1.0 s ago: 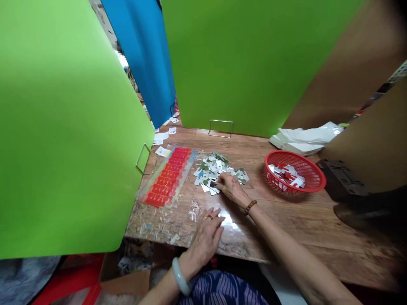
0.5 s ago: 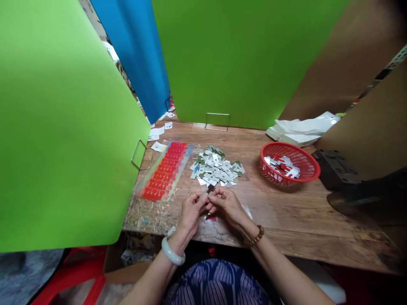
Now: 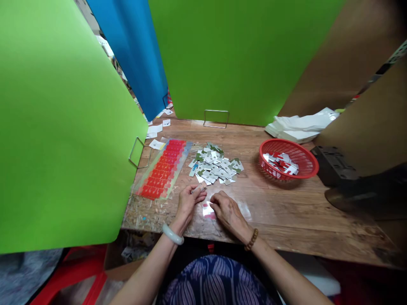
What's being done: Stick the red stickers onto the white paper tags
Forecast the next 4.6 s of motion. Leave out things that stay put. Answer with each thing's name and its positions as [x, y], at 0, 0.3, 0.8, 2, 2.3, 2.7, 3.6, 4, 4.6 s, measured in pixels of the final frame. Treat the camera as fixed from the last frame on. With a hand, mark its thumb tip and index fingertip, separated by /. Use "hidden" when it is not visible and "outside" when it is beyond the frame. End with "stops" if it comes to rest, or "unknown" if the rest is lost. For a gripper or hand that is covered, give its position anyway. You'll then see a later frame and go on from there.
white paper tag: [200, 188] [200, 188] [200, 189] [209, 205] [212, 211] stops
small red sticker: [205, 206] [205, 206] [206, 205] [218, 208] stops
left hand: [203, 187]/[202, 188] [204, 189]/[202, 187] [206, 192]/[203, 187] [211, 211]/[211, 203] [216, 216]/[217, 207] [218, 217]/[219, 207] [220, 214]/[218, 208] stops
right hand: [213, 203]/[212, 204] [214, 203]/[211, 205] [215, 205]/[211, 207] [226, 207]/[228, 210] [225, 212]/[226, 215] [226, 212]/[226, 214] [226, 213]/[226, 216] [224, 213]/[224, 216] [227, 210]/[225, 212]

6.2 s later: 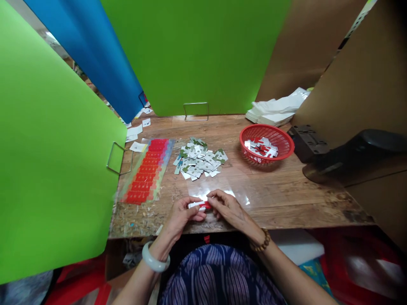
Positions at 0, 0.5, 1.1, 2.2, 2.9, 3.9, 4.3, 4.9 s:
white paper tag: [199, 205] [261, 146] hidden hidden hidden hidden hidden hidden
small red sticker: [205, 206] [258, 151] hidden hidden hidden hidden hidden hidden
white paper tag: hidden hidden hidden [198, 194] [193, 191] [193, 192] [196, 192] [198, 202]
left hand: [204, 206]/[202, 202] [208, 212]/[211, 202] [210, 209]/[217, 204] [193, 193]/[194, 190] [197, 191]/[194, 190] [197, 191]/[194, 189] [197, 194]/[195, 190] [201, 206]/[201, 197]
right hand: [210, 200]/[208, 200] [248, 158]/[245, 158] [209, 168]/[209, 172] [199, 192]/[196, 190] [205, 208]/[202, 209] [205, 207]/[204, 212] [208, 208]/[210, 213] [210, 201]/[210, 205]

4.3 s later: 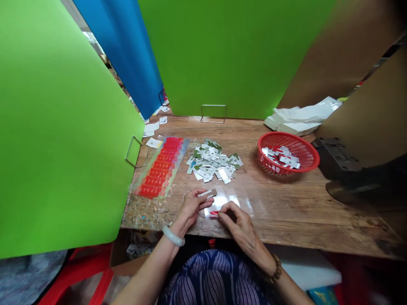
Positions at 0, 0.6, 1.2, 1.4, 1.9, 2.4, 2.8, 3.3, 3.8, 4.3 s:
white paper tag: [208, 194] [211, 205] [212, 204] [211, 204] [211, 203] [213, 204] [212, 203] [214, 203] [221, 208] [260, 172]
small red sticker: [214, 213] [215, 207] [216, 205] [217, 205] [216, 204] [218, 204] [218, 203] [220, 203] [227, 210] [269, 176]
left hand: [210, 196]/[207, 192] [214, 209]/[214, 201] [214, 210]/[215, 201] [217, 210]/[215, 201] [217, 205]/[212, 200] [218, 206]/[213, 200] [218, 206]/[214, 200] [219, 206]/[215, 200] [230, 210]/[225, 205] [228, 204]/[224, 197]
right hand: [221, 213]/[222, 218] [224, 206]/[224, 210] [224, 205]/[224, 209] [224, 205]/[225, 209] [222, 207]/[223, 209] [227, 203]/[225, 207] [227, 202]/[225, 206] [226, 203]/[225, 205] [231, 206]/[233, 210] [264, 182]/[265, 187]

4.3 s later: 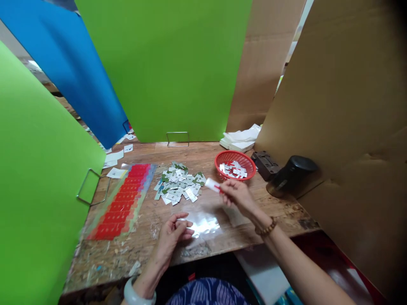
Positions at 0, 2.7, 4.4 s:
red plastic basket: [235, 167] [235, 167] [211, 199]
left hand: [191, 220]/[189, 216] [159, 241]/[163, 233] [172, 194]/[174, 187]
right hand: [216, 194]/[219, 198] [197, 151]/[197, 146] [226, 199]/[225, 191]

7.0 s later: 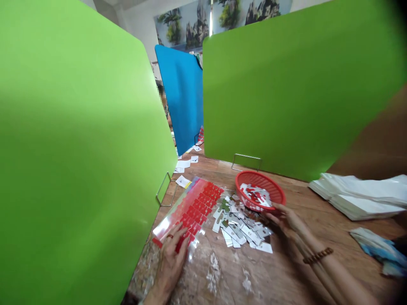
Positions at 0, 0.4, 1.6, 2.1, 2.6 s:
red plastic basket: [259, 192] [214, 180] [206, 179] stops
left hand: [186, 241]/[188, 231] [200, 206]/[198, 201] unknown
right hand: [272, 205]/[274, 203] [225, 181]/[228, 180] [178, 140]/[174, 137] [179, 142]/[173, 140] [186, 143]/[184, 142]

